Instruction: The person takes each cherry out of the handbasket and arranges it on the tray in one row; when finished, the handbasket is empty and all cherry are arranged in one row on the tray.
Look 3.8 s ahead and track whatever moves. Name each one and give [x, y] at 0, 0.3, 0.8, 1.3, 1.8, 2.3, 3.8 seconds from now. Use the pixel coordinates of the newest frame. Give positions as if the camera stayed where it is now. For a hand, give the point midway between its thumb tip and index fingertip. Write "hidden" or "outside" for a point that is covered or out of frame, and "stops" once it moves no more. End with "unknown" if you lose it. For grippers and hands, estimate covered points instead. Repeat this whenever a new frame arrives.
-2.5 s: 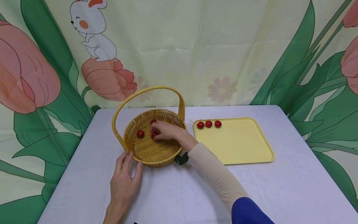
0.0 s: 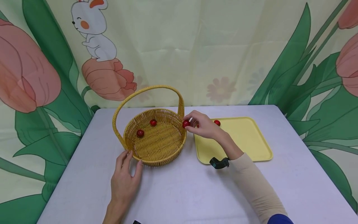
red cherry: [186, 124] [198, 121] [219, 120] [227, 122] stops
right hand: [187, 125] [199, 122] [220, 120] [229, 122] [229, 122] [230, 121] [221, 112]

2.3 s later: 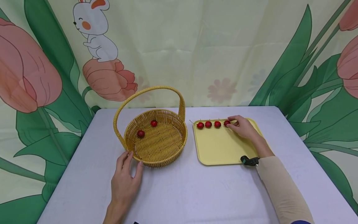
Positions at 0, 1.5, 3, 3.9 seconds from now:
right hand: [230, 122] [222, 113] [185, 116] [163, 116]

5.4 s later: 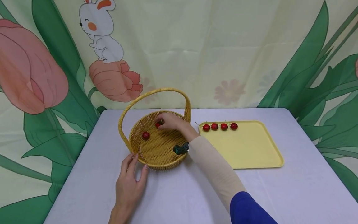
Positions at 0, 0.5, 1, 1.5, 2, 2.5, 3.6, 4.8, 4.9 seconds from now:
red cherry: [158, 125] [158, 126] [158, 127] [158, 130] [158, 130] [158, 131] [159, 125] [174, 124] [176, 125]
right hand: [158, 125] [159, 128] [158, 128] [159, 130] [159, 130] [159, 131] [161, 127] [176, 126] [179, 126]

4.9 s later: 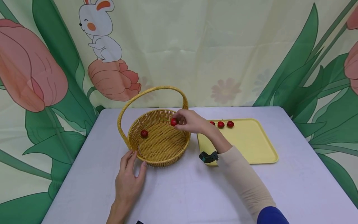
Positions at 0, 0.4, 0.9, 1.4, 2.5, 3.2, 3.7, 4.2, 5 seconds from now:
red cherry: [174, 123] [186, 124] [203, 126] [208, 131] [217, 128] [235, 121] [239, 123] stops
right hand: [176, 124] [188, 126] [205, 128] [210, 133] [219, 129] [238, 122] [242, 123] [241, 122] [239, 115]

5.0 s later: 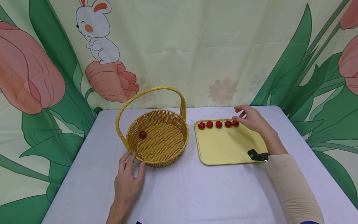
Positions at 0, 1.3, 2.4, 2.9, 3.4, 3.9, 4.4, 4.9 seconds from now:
right hand: [236, 114] [197, 116] [162, 125] [150, 129] [147, 128] [143, 124] [141, 129] [141, 136]

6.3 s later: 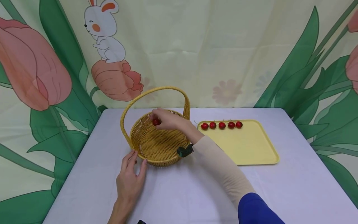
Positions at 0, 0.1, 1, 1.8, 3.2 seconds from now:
red cherry: [156, 122] [157, 121] [184, 117] [220, 114] [249, 122]
right hand: [155, 124] [156, 123] [183, 119] [221, 115] [250, 122]

